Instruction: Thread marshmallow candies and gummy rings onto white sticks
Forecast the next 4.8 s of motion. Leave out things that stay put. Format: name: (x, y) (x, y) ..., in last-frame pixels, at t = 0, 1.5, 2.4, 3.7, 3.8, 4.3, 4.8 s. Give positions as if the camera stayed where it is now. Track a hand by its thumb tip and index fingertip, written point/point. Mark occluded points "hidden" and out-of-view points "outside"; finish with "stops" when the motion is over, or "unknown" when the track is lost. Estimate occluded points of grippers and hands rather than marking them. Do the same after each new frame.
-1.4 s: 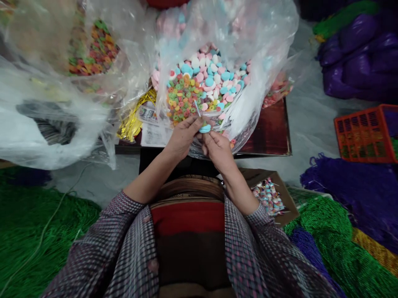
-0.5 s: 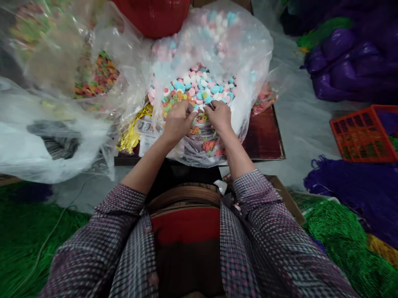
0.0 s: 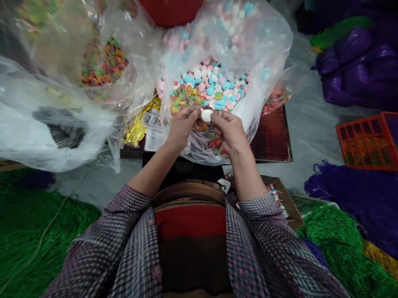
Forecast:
white stick with threaded candies: (220, 105) (209, 138) (210, 134) (208, 120) (209, 119) (218, 116) (214, 135)
white and pink marshmallow: (207, 115) (199, 115) (206, 122) (202, 112) (203, 112) (213, 102) (208, 123)
green gummy ring: hidden hidden hidden hidden (192, 119) (206, 123) (197, 114)
left hand: (200, 105)/(201, 110) (201, 114)/(199, 111) (199, 113)/(204, 106) (198, 122)/(198, 120) (197, 120)/(198, 117) (206, 118)/(205, 121) (195, 110)/(197, 112)
right hand: (210, 108)/(212, 117) (209, 145)/(210, 156) (207, 135)/(209, 149) (207, 128)/(206, 127) (207, 126)/(207, 127) (205, 120)/(207, 124) (212, 139)/(208, 147)

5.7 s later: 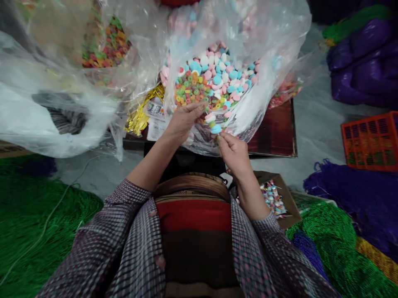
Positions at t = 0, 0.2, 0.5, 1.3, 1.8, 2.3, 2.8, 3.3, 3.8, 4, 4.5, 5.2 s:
white stick with threaded candies: (216, 130) (214, 128) (213, 125) (235, 79) (246, 79) (237, 79) (224, 92) (218, 105) (229, 112) (219, 135) (220, 137) (215, 127)
white and pink marshmallow: (210, 118) (209, 116) (209, 115) (232, 69) (245, 68) (236, 65) (222, 76) (215, 91) (227, 96) (213, 123) (213, 126) (208, 116)
green gummy ring: (206, 108) (204, 107) (207, 108) hidden hidden (236, 56) (221, 66) (213, 82) (225, 87) (208, 116) (210, 120) (205, 110)
blue and white marshmallow: hidden hidden hidden hidden hidden (223, 90) (213, 102) (209, 114) (201, 111) (202, 108) (205, 110) (202, 104)
left hand: (205, 103)/(206, 106) (203, 98)/(206, 106) (207, 104)/(210, 108) (206, 96)/(210, 97) (213, 82)/(213, 83) (216, 90)/(217, 91) (215, 104)/(213, 101) (212, 121)/(211, 109) (203, 106)/(202, 111) (201, 102)/(200, 110) (205, 113)/(203, 108) (202, 106)/(202, 98)
right hand: (216, 136)/(211, 143) (214, 134)/(214, 145) (212, 128)/(211, 139) (232, 84)/(230, 91) (236, 82)/(237, 91) (229, 84)/(231, 95) (220, 94)/(220, 108) (211, 107)/(216, 119) (228, 115)/(219, 127) (221, 138)/(217, 148) (220, 139)/(220, 153) (212, 135)/(211, 136)

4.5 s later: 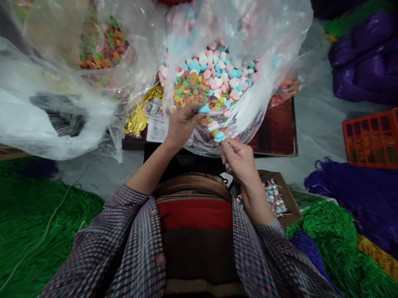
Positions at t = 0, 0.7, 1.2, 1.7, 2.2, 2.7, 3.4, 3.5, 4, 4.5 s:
white stick with threaded candies: (220, 137) (214, 127) (216, 129) (271, 124) (279, 124) stops
white and pink marshmallow: (213, 127) (208, 116) (209, 119) (270, 111) (278, 115) stops
green gummy ring: (209, 121) (204, 111) hidden hidden hidden hidden hidden hidden hidden hidden
blue and white marshmallow: (204, 110) (201, 104) (203, 106) (268, 95) (278, 106) stops
thin white stick: hidden hidden hidden hidden hidden hidden (255, 95) (245, 107) (235, 114) (235, 100)
left hand: (205, 113)/(203, 108) (201, 107)/(201, 98) (202, 89)/(206, 103) (197, 85)/(203, 87) (193, 101)/(194, 102) (198, 117)/(202, 116) (222, 129)/(217, 132) (220, 130)/(215, 135) (219, 124)/(219, 113) (205, 108)/(207, 107)
right hand: (219, 140)/(220, 153) (212, 136)/(211, 136) (218, 135)/(217, 138) (270, 131)/(259, 137) (280, 125)/(282, 121) (233, 111)/(228, 114) (247, 93)/(239, 92) (235, 99)/(234, 106) (220, 110)/(225, 123) (232, 103)/(229, 101)

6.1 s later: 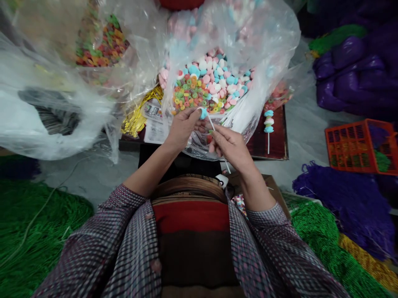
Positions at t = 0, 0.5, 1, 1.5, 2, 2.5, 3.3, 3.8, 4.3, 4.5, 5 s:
thin white stick: (220, 145) (217, 138) (234, 146) (230, 153) (222, 145) (215, 132) (217, 135) (219, 139) (219, 136) (231, 120) (207, 114)
blue and pink marshmallow: (202, 113) (203, 115) (203, 113) (213, 127) (205, 117) (195, 109) (202, 112) (207, 119) (220, 134) (230, 116) (206, 112)
left hand: (205, 105)/(204, 111) (209, 113)/(207, 116) (208, 111)/(207, 114) (219, 129)/(217, 127) (209, 113)/(206, 116) (198, 104)/(194, 111) (205, 113)/(203, 111) (208, 123)/(208, 116) (213, 138)/(224, 130) (205, 118)/(205, 118) (205, 123)/(203, 127)
right hand: (210, 130)/(201, 125) (208, 130)/(203, 134) (228, 119)/(220, 131) (222, 127)/(217, 140) (212, 129)/(204, 130) (210, 129)/(206, 120) (217, 140)/(207, 136) (218, 140)/(210, 146) (221, 131)/(217, 143) (224, 119)/(221, 126) (206, 118)/(204, 121)

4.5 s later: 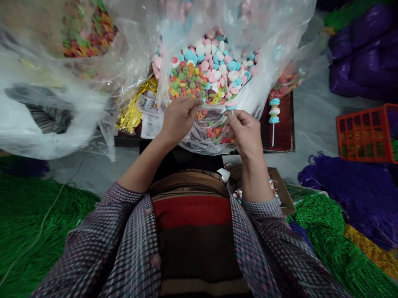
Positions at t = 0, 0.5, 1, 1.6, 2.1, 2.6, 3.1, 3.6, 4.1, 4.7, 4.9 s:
thin white stick: (232, 111) (206, 105) (221, 103) (223, 105) (223, 103) (220, 130) (220, 131) (216, 130) (216, 130) (221, 110) (245, 80)
blue and pink marshmallow: (231, 107) (205, 104) (220, 96) (222, 98) (222, 98) (220, 128) (218, 129) (215, 125) (215, 127) (221, 107) (245, 76)
red-orange gummy ring: hidden hidden (210, 108) (211, 111) (209, 109) (207, 106) (209, 109) (210, 108) (210, 108) (217, 100) (243, 70)
left hand: (203, 110)/(203, 110) (204, 115)/(202, 120) (209, 106)/(204, 108) (215, 103)/(208, 112) (209, 101)/(204, 105) (207, 98)/(204, 101) (211, 101)/(205, 102) (209, 100)/(205, 103) (209, 107)/(210, 103) (212, 111)/(214, 102) (208, 101)/(212, 99)
right hand: (224, 110)/(221, 118) (206, 110)/(204, 113) (211, 103)/(209, 111) (214, 108)/(212, 109) (221, 106)/(215, 110) (219, 135)/(212, 139) (219, 136)/(212, 142) (216, 132)/(209, 139) (216, 133)/(209, 140) (220, 106)/(220, 119) (237, 87)/(235, 93)

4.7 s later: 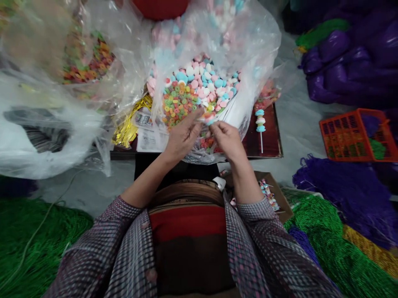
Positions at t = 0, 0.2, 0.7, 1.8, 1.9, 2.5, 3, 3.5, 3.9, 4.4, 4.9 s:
thin white stick: (212, 123) (232, 96) (228, 97) (210, 114) (213, 114) (214, 144) (213, 144) (210, 139) (234, 125) (223, 118) (221, 106)
blue and pink marshmallow: (211, 120) (231, 92) (227, 94) (209, 110) (212, 110) (212, 141) (212, 142) (210, 138) (233, 124) (223, 116) (220, 104)
red-orange gummy ring: (207, 114) (229, 87) hidden (206, 103) (209, 102) (208, 135) (208, 137) (209, 133) (233, 116) (223, 110) (217, 99)
pink and white marshmallow: hidden hidden hidden (205, 119) (207, 119) (196, 117) (199, 119) (208, 128) (232, 111) (222, 104) (215, 95)
left hand: (203, 124)/(205, 117) (200, 115)/(203, 113) (206, 102)/(207, 106) (205, 118)/(200, 119) (207, 120)/(203, 119) (195, 117)/(195, 114) (202, 122)/(200, 116) (205, 131)/(211, 125) (195, 114)/(193, 112) (203, 115)/(200, 119) (203, 116)/(201, 119)
right hand: (210, 120)/(212, 131) (225, 102)/(224, 106) (222, 104)/(225, 104) (205, 119)/(203, 121) (207, 119)/(203, 122) (216, 149)/(207, 148) (214, 151)/(206, 149) (208, 142)/(203, 150) (226, 126)/(226, 132) (220, 117)/(219, 127) (216, 111)/(216, 116)

